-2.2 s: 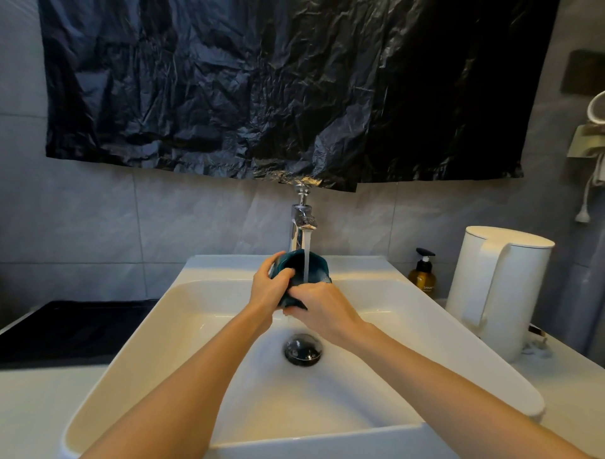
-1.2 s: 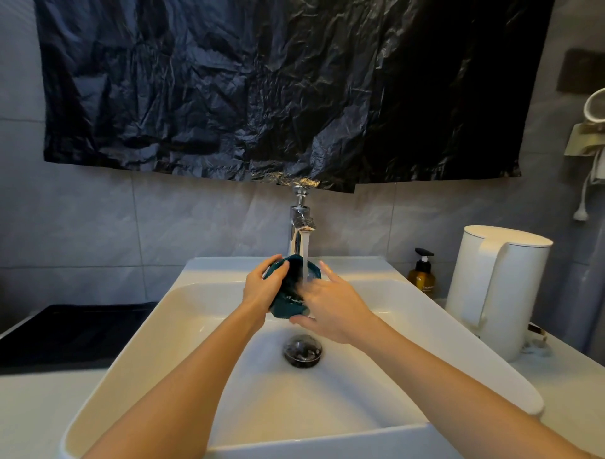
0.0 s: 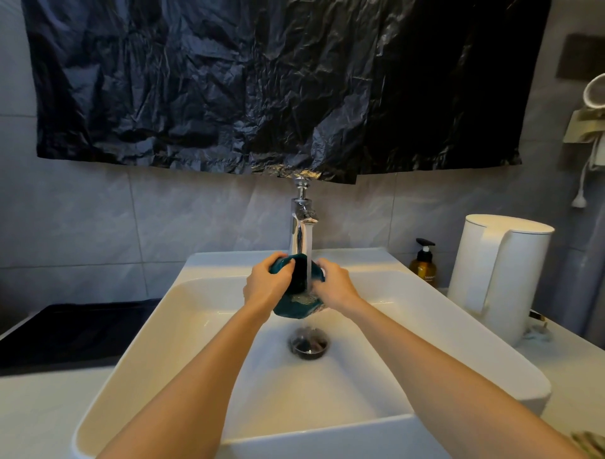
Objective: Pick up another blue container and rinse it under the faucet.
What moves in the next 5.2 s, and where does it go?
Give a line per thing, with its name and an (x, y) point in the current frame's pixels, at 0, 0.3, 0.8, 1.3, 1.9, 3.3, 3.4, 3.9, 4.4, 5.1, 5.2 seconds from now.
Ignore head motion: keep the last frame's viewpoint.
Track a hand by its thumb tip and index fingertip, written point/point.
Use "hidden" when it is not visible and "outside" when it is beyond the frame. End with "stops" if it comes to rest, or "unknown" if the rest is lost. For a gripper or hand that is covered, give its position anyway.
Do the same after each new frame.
teal hexagonal ashtray: (298, 286) (297, 296) (298, 290) (298, 293) (303, 286) (316, 287) (315, 290) (312, 281) (299, 287) (311, 268) (309, 268)
left hand: (290, 258)/(289, 255) (297, 265)/(295, 258) (283, 281)/(290, 258) (283, 276)/(291, 262) (300, 272)/(296, 255) (320, 300)/(310, 298) (315, 287)/(305, 297) (308, 298)/(307, 285) (280, 269)/(283, 268) (302, 250)/(306, 257) (301, 250)/(304, 252)
right hand: (311, 281)/(309, 272) (311, 277)/(304, 272) (314, 286)/(317, 280) (310, 281)/(308, 282) (318, 274)/(317, 279) (331, 267)/(326, 258) (329, 270)/(322, 269) (337, 272)/(334, 265) (306, 282)/(313, 276) (326, 280)/(330, 256) (318, 282)/(324, 260)

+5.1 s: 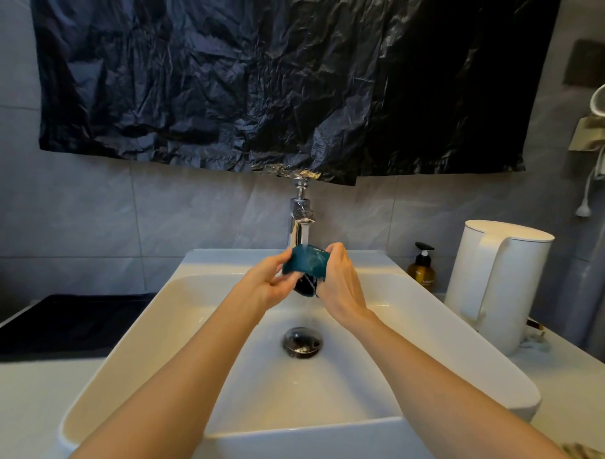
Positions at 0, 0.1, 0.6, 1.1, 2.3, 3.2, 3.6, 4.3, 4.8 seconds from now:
teal hexagonal ashtray: (306, 268) (304, 268) (316, 280) (308, 280) (300, 282) (308, 288) (316, 285) (312, 285) (319, 290)
left hand: (298, 250)/(301, 257) (297, 250)/(299, 252) (316, 266)/(308, 248) (293, 245)/(301, 247) (289, 244)/(299, 242) (298, 246)/(311, 246) (304, 245)/(315, 239) (307, 244)/(320, 247) (318, 253)/(324, 243)
right hand: (321, 280)/(325, 257) (313, 282)/(320, 260) (310, 244)/(300, 274) (301, 243)/(295, 264) (295, 250)/(293, 257) (304, 250)/(297, 257) (309, 248)/(297, 261) (308, 248)/(288, 270) (313, 248)/(292, 260)

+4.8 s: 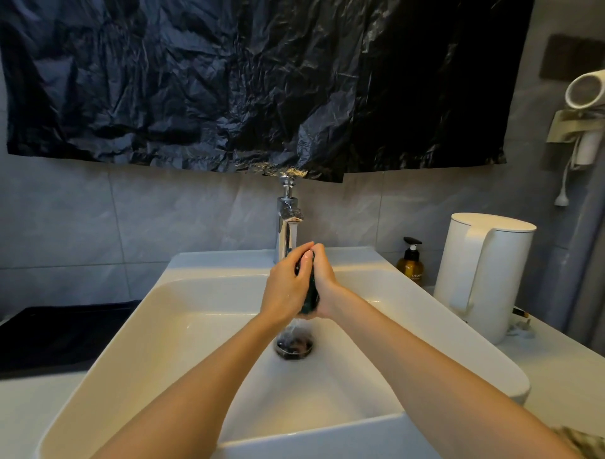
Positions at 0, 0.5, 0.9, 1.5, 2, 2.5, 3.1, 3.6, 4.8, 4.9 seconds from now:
teal hexagonal ashtray: (310, 290) (312, 283) (288, 273) (291, 286) (299, 283) (289, 276) (298, 283) (294, 283) (281, 285) (278, 284)
left hand: (307, 252)/(313, 241) (302, 247)/(307, 231) (285, 234)/(296, 234) (283, 243)/(295, 241) (285, 239)/(299, 254) (287, 240)/(300, 249) (291, 243)/(293, 232) (281, 244)/(291, 254) (276, 251)/(281, 264) (274, 251)/(278, 264)
right hand: (303, 247)/(282, 260) (307, 248)/(292, 262) (282, 250)/(284, 235) (294, 250)/(290, 246) (294, 246)/(285, 250) (290, 247)/(285, 238) (289, 253)/(274, 267) (289, 249)/(286, 253) (292, 262)/(281, 245) (292, 260)/(281, 244)

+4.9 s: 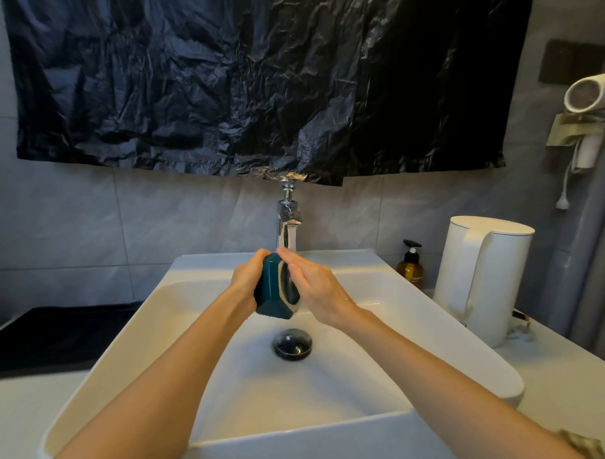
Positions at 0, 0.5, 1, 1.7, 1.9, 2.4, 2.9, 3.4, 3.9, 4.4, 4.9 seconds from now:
teal hexagonal ashtray: (277, 286) (280, 285) (266, 271) (263, 271) (269, 272) (281, 283) (288, 279) (281, 280) (286, 277) (286, 274) (291, 273)
left hand: (274, 254)/(278, 266) (274, 257)/(279, 268) (255, 252)/(264, 256) (243, 258)/(253, 258) (247, 256)/(256, 259) (262, 255)/(274, 265) (274, 252)/(285, 260) (268, 254)/(278, 263) (273, 247)/(285, 259) (278, 243)/(284, 257) (283, 244)/(291, 257)
right hand: (291, 262)/(280, 246) (302, 261)/(288, 255) (294, 267)/(279, 273) (287, 278)/(279, 268) (287, 284)/(282, 265) (293, 284)/(283, 250) (294, 254)/(277, 269) (287, 256)/(269, 268) (330, 251)/(321, 232) (300, 191)/(285, 175) (312, 237)/(307, 247)

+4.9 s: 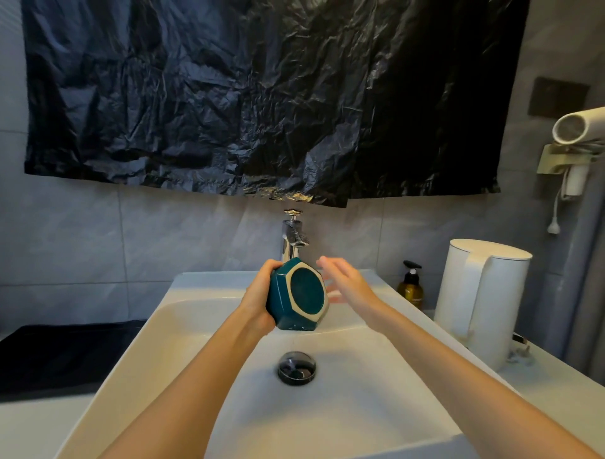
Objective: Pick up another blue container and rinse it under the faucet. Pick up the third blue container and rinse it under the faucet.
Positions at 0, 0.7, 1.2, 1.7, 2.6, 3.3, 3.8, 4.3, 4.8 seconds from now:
teal hexagonal ashtray: (298, 294) (329, 308) (318, 299) (221, 310) outside outside outside outside outside
teal hexagonal ashtray: hidden hidden hidden hidden hidden hidden outside outside (274, 325)
left hand: (290, 265)/(298, 278) (313, 297)/(317, 307) (298, 302)/(290, 308) (195, 292)/(203, 319) outside outside outside outside (244, 339)/(240, 310)
right hand: (319, 258)/(313, 268) (324, 286)/(332, 291) (309, 310)/(326, 282) (219, 355)/(219, 308) outside outside outside outside (301, 285)/(297, 290)

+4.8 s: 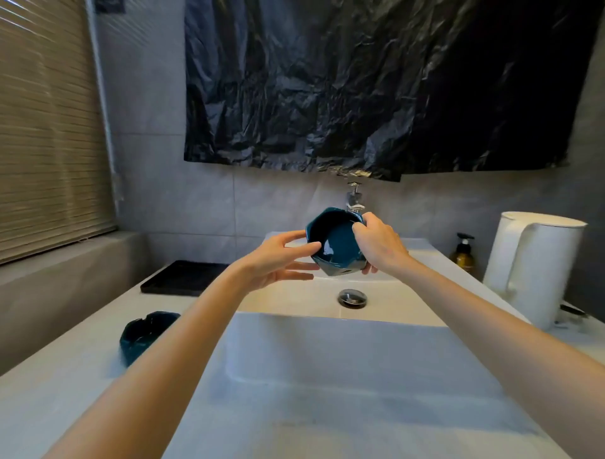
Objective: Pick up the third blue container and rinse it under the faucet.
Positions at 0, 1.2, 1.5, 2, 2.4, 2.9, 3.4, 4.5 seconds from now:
teal hexagonal ashtray: (337, 241) (379, 245) (379, 248) (387, 259) (370, 261) (373, 275) (372, 271) (357, 225)
checkered cloth: hidden (583, 357) (583, 357) (583, 357) (583, 357) (575, 404) (574, 340) (377, 208)
left hand: (320, 248)/(317, 238) (362, 257)/(366, 224) (367, 263)/(369, 228) (379, 253)/(375, 229) (357, 257)/(352, 239) (364, 269)/(363, 248) (363, 266)/(361, 244) (356, 224)/(354, 204)
right hand: (356, 223)/(354, 228) (385, 255)/(395, 226) (389, 251)/(395, 229) (401, 249)/(400, 251) (434, 246)/(427, 238) (584, 386)/(577, 383) (582, 280)/(581, 284) (367, 231)/(378, 205)

